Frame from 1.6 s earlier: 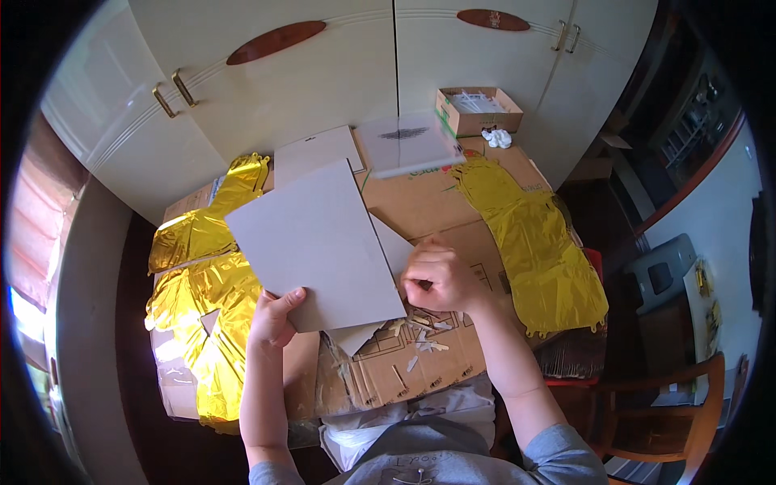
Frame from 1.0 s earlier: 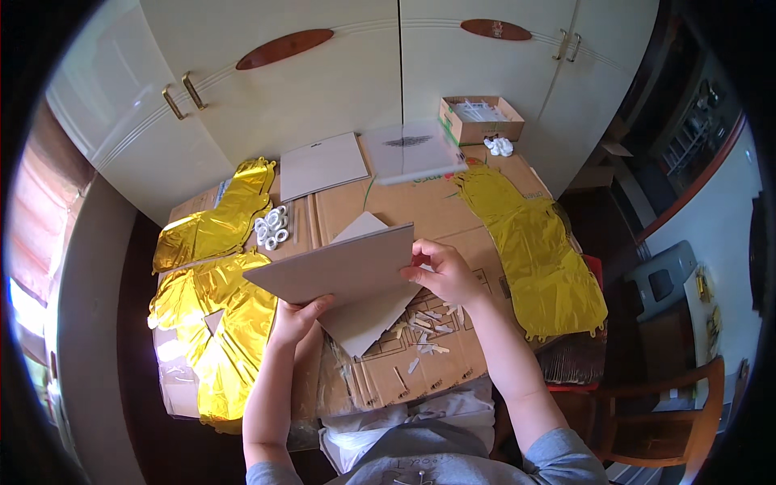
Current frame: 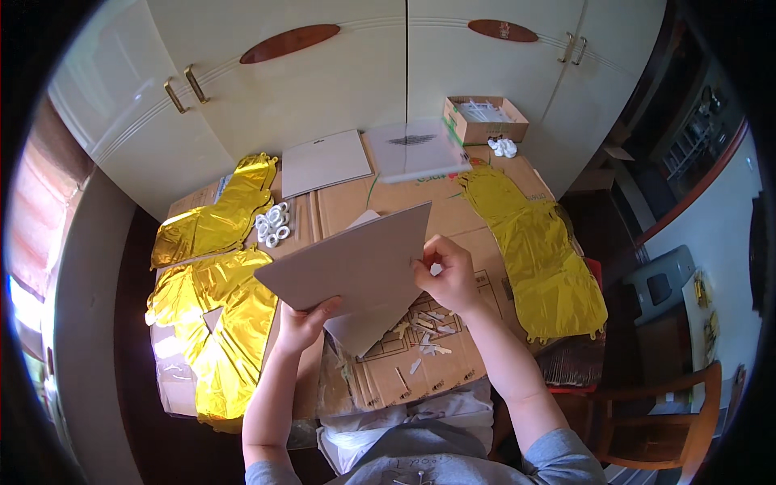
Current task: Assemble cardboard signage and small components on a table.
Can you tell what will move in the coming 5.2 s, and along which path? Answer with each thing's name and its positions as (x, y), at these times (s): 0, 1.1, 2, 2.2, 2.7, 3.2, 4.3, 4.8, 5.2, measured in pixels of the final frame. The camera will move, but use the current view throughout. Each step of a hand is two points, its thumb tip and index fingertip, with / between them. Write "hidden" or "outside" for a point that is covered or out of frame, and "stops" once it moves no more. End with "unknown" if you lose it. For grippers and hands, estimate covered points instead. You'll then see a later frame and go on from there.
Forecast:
grey cardboard sheet: (353, 263) (356, 279) (356, 262) (348, 259) (348, 260) (358, 273) (353, 261) (360, 265) (349, 259)
left hand: (334, 302)/(334, 290) (340, 315)/(338, 292) (344, 308)/(343, 296) (339, 301)/(334, 285) (340, 301)/(338, 287) (345, 314)/(339, 284) (342, 303)/(341, 290) (346, 306)/(344, 293) (341, 301)/(338, 284)
right hand: (414, 264)/(423, 262) (432, 298)/(406, 283) (420, 259)/(428, 254) (417, 267)/(417, 256) (420, 268)/(416, 258) (441, 288)/(413, 283) (419, 263)/(429, 261) (424, 259)/(432, 258) (432, 259)/(414, 247)

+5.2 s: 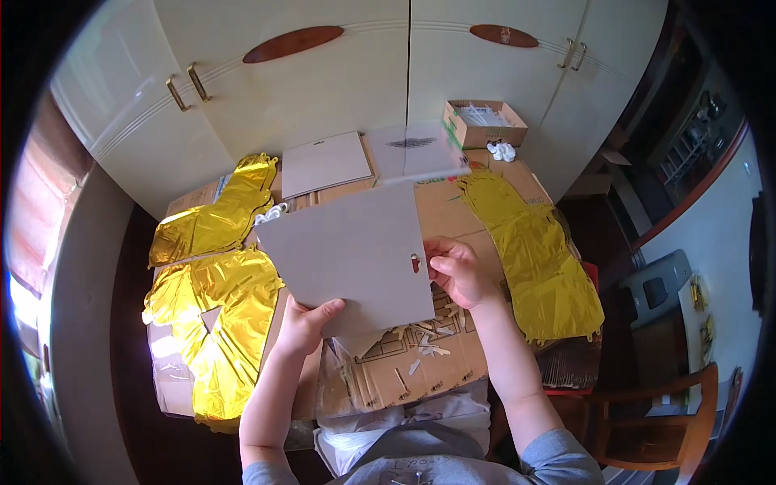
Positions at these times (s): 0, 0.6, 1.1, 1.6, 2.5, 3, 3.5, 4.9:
grey cardboard sheet: (349, 259) (343, 278) (331, 253) (313, 240) (312, 251) (316, 261) (308, 267) (320, 155)
left hand: (341, 301)/(338, 284) (331, 312)/(327, 293) (320, 289)/(319, 281) (310, 285)/(301, 271) (305, 297)/(296, 278) (306, 300)/(301, 290) (303, 305)/(294, 285) (327, 155)/(332, 155)
right hand: (433, 260)/(414, 249) (425, 269)/(418, 277) (405, 266)/(398, 250) (411, 262)/(409, 254) (411, 272)/(408, 267) (416, 270)/(414, 268) (414, 266)/(412, 262) (398, 282)/(405, 284)

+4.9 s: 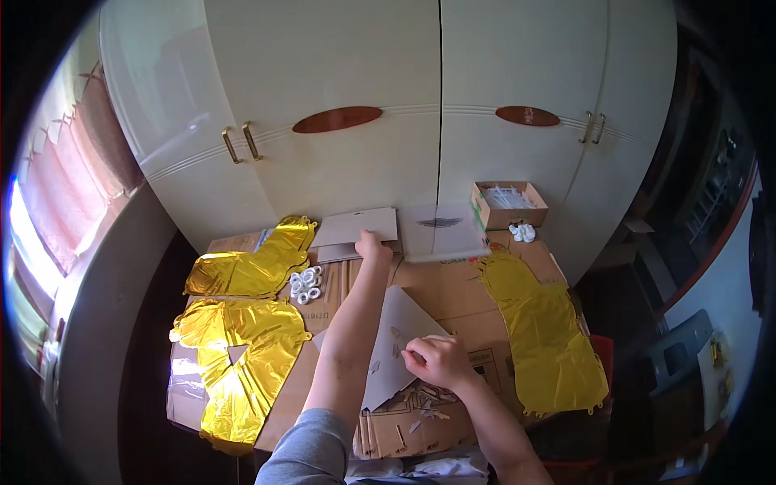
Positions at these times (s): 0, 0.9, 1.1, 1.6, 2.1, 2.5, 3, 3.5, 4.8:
grey cardboard sheet: (389, 346) (389, 346) (389, 346) (389, 346) (389, 346) (384, 357) (388, 353) (422, 350) (364, 329)
left hand: (363, 226)/(368, 227) (335, 234)/(330, 237) (339, 232)/(333, 238) (336, 232)/(328, 231) (354, 337)/(341, 311) (356, 335)/(344, 315) (356, 330)/(348, 309) (344, 326)/(339, 318) (345, 346)/(346, 341)
right hand: (410, 350)/(416, 352) (410, 350)/(416, 352) (413, 348)/(418, 349) (421, 339)/(418, 337) (431, 341)/(444, 342) (435, 342)/(446, 325) (435, 333)/(445, 324) (479, 298)/(468, 302) (426, 326)/(429, 321)

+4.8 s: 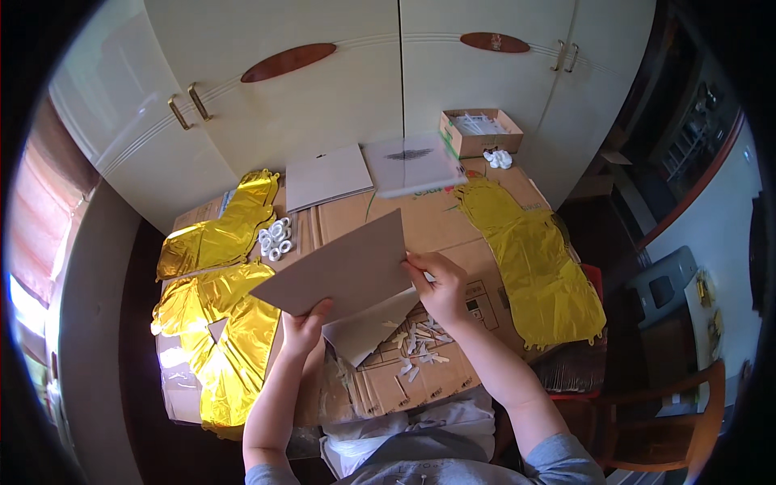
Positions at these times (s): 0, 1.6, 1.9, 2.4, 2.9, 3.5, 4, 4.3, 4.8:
grey cardboard sheet: (339, 270) (344, 277) (348, 284) (347, 283) (352, 290) (347, 296) (324, 270) stops
left hand: (326, 299)/(326, 293) (324, 304)/(325, 290) (328, 308)/(329, 288) (327, 310)/(327, 289) (330, 313)/(331, 290) (323, 315)/(324, 293) (305, 297)/(306, 283) stops
right hand: (409, 264)/(412, 258) (411, 278)/(407, 280) (409, 288)/(413, 291) (412, 292)/(414, 296) (409, 300)/(413, 300) (413, 293)/(413, 294) (411, 315)/(412, 308) (407, 293)/(404, 291) (406, 294)/(408, 293)

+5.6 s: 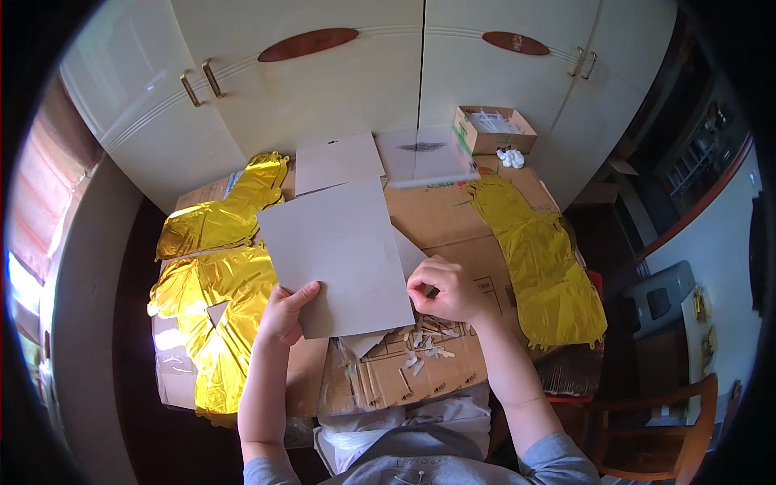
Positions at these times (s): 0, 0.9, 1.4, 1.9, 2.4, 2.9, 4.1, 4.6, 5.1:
grey cardboard sheet: (338, 259) (354, 273) (367, 279) (358, 266) (363, 269) (355, 264) (344, 154) (333, 158) (338, 152)
left hand: (316, 284)/(316, 272) (327, 299)/(329, 290) (343, 307)/(345, 299) (340, 305)/(339, 293) (340, 301)/(341, 288) (336, 299)/(334, 287) (348, 151)/(363, 163) (341, 174)/(350, 178) (347, 169)/(357, 171)
right hand: (415, 290)/(419, 290) (414, 271)/(416, 261) (422, 266)/(429, 262) (423, 273)/(419, 270) (431, 276)/(420, 277) (422, 267)/(424, 265) (410, 281)/(415, 283) stops

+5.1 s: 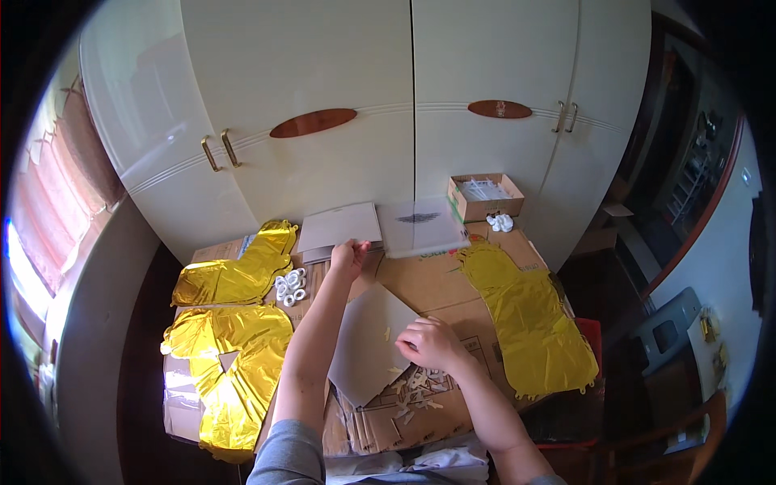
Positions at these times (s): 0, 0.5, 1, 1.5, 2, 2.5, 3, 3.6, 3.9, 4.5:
grey cardboard sheet: (370, 343) (370, 343) (370, 343) (370, 344) (376, 332) (369, 333) (354, 331) (352, 331) (352, 322) (350, 319)
left hand: (350, 239)/(359, 241) (351, 241)/(359, 253) (355, 318)/(341, 312) (360, 328)/(348, 300) (348, 319)/(347, 307) (330, 340)/(330, 328) (332, 349)/(330, 335) (333, 352)/(334, 345) stops
right hand: (402, 343)/(406, 344) (405, 333)/(409, 335) (411, 351)/(427, 318) (409, 347)/(426, 315) (418, 317)/(428, 301) (414, 333)/(405, 308) (407, 333)/(401, 320) (410, 346)/(409, 341) (410, 322)/(411, 319) (410, 323)/(413, 316)

